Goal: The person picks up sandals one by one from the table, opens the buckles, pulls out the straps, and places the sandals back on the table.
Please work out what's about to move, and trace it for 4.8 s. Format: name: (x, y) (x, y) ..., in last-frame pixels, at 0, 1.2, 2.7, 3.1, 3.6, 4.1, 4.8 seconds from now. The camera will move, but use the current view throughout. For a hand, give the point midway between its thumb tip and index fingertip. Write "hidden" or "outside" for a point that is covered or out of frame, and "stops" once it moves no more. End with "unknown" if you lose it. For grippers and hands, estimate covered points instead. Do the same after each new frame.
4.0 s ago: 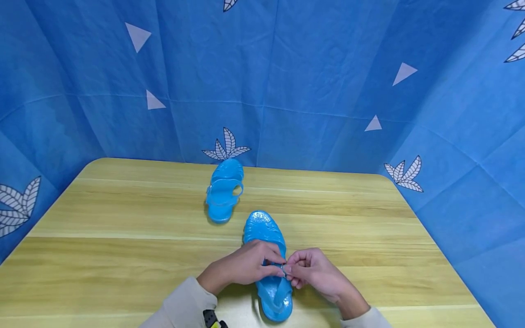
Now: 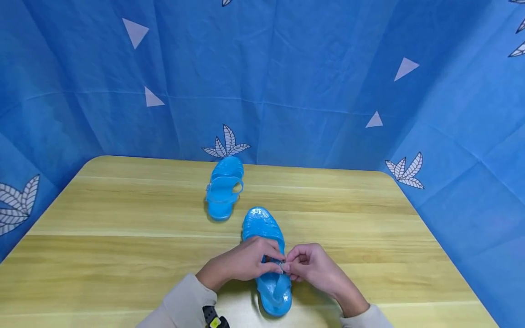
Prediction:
blue plastic buckle sandal: (268, 261) (268, 262) (269, 262) (270, 262) (269, 261) (269, 261) (267, 250)
left hand: (287, 265) (280, 259) (275, 249) (281, 245) (269, 250) (253, 269) (266, 266)

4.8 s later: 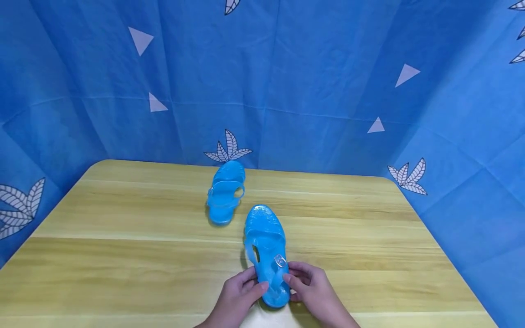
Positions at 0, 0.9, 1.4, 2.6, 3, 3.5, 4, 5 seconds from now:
blue plastic buckle sandal: (267, 254) (268, 217) (266, 202) (265, 196) stops
left hand: (266, 271) (267, 228) (260, 211) (259, 201) (251, 218) (239, 227) (222, 226) (211, 202)
right hand: (285, 267) (281, 227) (278, 211) (277, 207) (272, 227) (251, 230) (242, 220) (241, 202)

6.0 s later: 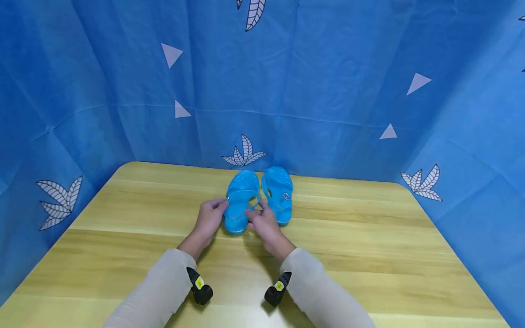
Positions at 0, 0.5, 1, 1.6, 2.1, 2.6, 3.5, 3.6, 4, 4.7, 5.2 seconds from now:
blue plastic buckle sandal: (241, 201) (242, 213) (244, 228) (248, 247) (250, 260) (257, 270) (265, 273) stops
left hand: (230, 200) (231, 216) (233, 232) (239, 253) (243, 270) (251, 280) (261, 288) (261, 289) (262, 288) (246, 284) (249, 291)
right hand: (256, 204) (255, 218) (257, 235) (264, 254) (268, 269) (275, 281) (286, 256) (278, 257) (253, 276) stops

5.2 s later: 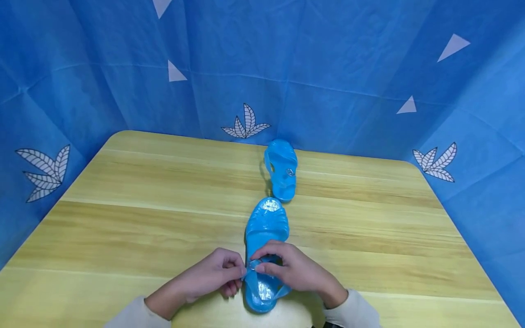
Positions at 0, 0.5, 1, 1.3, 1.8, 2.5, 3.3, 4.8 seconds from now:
left hand: (249, 274) (250, 272) (251, 268) (252, 267) (253, 265) (249, 270) (251, 267) (253, 262)

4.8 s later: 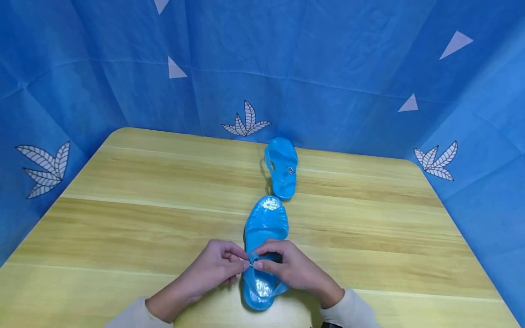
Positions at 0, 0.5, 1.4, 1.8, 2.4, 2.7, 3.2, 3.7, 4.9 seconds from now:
right hand: (253, 259) (255, 253) (253, 255) (255, 254) (258, 250) (260, 248) (259, 248) (256, 255) (261, 256)

